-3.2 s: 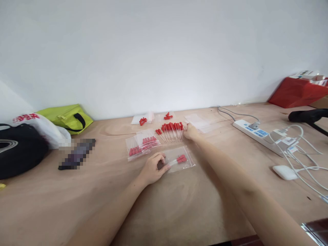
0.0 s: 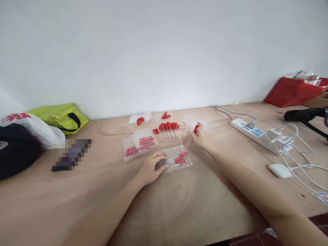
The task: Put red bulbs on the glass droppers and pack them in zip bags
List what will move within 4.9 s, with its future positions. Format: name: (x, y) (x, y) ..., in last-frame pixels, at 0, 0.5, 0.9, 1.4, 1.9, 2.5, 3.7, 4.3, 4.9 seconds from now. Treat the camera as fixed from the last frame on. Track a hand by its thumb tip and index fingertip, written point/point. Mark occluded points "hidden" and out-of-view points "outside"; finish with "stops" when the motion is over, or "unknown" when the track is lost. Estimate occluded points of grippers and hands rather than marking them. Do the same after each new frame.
glass dropper with red bulb: (193, 135) (194, 141) (183, 149) (181, 150) (174, 153) (173, 153) (173, 153) (173, 153) hidden
glass dropper with red bulb: hidden hidden hidden hidden hidden (182, 130) (186, 129) (192, 141) (183, 150)
right hand: (191, 133)/(195, 124) (192, 139)/(198, 133) (183, 149)/(184, 146) (184, 153)/(185, 148) (179, 155)/(176, 153) (185, 155)/(185, 155) (182, 131)/(183, 125) (192, 138)/(195, 134) (184, 151)/(188, 149)

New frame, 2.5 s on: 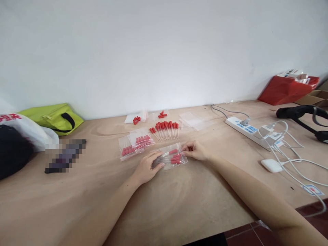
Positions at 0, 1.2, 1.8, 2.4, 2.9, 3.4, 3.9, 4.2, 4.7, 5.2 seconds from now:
clear zip bag: (171, 156) (171, 156) (170, 156) (171, 156) (170, 156) (172, 155) (169, 149) (159, 157) (130, 143) (129, 146)
clear zip bag: hidden hidden hidden hidden hidden hidden hidden hidden (193, 121) (194, 131)
stack of empty zip bags: (195, 120) (195, 120) (195, 120) (195, 120) (195, 120) (195, 120) (195, 120) (195, 120) (194, 120) (193, 128)
glass dropper with red bulb: (178, 129) (182, 128) (188, 139) (179, 149) (171, 153) hidden hidden hidden hidden hidden
left hand: (163, 163)/(165, 154) (162, 164)/(166, 155) (162, 163)/(165, 155) (163, 163)/(164, 153) (163, 163)/(165, 153) (161, 160)/(160, 148) (160, 150)/(164, 153) (161, 152)/(161, 153) (129, 141)/(124, 139) (127, 141)/(122, 137)
right hand: (181, 154)/(182, 153) (179, 130)/(180, 124) (188, 136)/(191, 133) (180, 150)/(184, 147) (180, 145)/(179, 147) (180, 145)/(184, 149) (182, 143)/(184, 148) (174, 152)/(178, 155) (193, 127)/(191, 127) (197, 141)/(195, 141)

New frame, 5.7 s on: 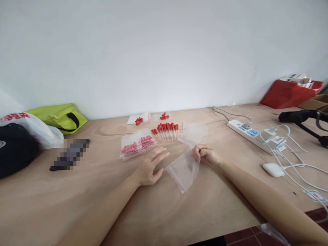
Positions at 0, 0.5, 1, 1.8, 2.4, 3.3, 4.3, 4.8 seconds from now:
clear zip bag: (183, 169) (174, 170) (172, 166) (170, 155) (169, 154) stops
glass dropper with red bulb: hidden hidden hidden hidden (177, 131) (177, 131) (179, 132) (182, 144)
left hand: (162, 168)/(170, 155) (166, 186)/(173, 170) (169, 177)/(168, 169) (167, 170)/(169, 159) (167, 170)/(169, 159) (162, 162)/(163, 152) stops
right hand: (200, 156)/(199, 158) (191, 143)/(188, 142) (176, 158)/(181, 158) (184, 152)/(191, 161) (179, 158)/(182, 161) (171, 149)/(176, 150) (180, 135)/(179, 134) (193, 151)/(191, 149)

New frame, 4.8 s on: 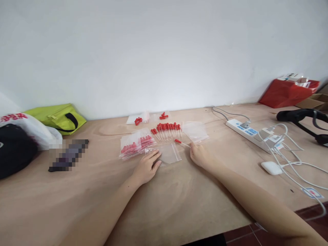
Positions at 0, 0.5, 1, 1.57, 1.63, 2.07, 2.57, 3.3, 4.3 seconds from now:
glass dropper with red bulb: (182, 143) (182, 145) (192, 142) (177, 150) (175, 151) (173, 154) (171, 158) stops
glass dropper with red bulb: hidden hidden hidden hidden hidden (180, 131) (180, 131) (179, 131) (179, 151)
right hand: (192, 151)/(191, 149) (183, 146)/(180, 139) (191, 138)/(196, 132) (180, 148)/(182, 146) (180, 149)/(182, 146) (176, 155)/(178, 153) (179, 157)/(180, 157) (181, 132)/(181, 126) (185, 143)/(186, 143)

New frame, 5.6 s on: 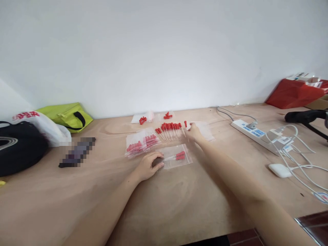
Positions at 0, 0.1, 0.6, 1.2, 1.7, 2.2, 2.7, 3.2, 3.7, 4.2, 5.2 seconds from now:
glass dropper with red bulb: (191, 132) (192, 132) (191, 143) (180, 150) (173, 152) (173, 152) hidden hidden hidden hidden hidden
glass dropper with red bulb: hidden hidden (183, 129) (183, 129) (183, 129) (184, 127) (197, 138) (195, 140) (186, 145) (176, 151) hidden

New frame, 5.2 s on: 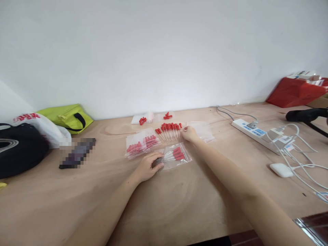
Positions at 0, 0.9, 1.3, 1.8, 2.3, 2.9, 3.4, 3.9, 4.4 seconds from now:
clear zip bag: (175, 156) (175, 156) (175, 155) (175, 154) (174, 154) (173, 154) (175, 154) (177, 152) (200, 131)
glass dropper with red bulb: (181, 130) (192, 140) (182, 148) (176, 150) (173, 150) hidden hidden hidden hidden
right hand: (183, 133)/(182, 130) (189, 140)/(196, 133) (185, 142)/(186, 141) (183, 146)/(181, 145) (179, 145)/(180, 145) (179, 146)/(177, 146) (180, 144)/(183, 142) (183, 143)/(183, 145) (205, 129)/(204, 128)

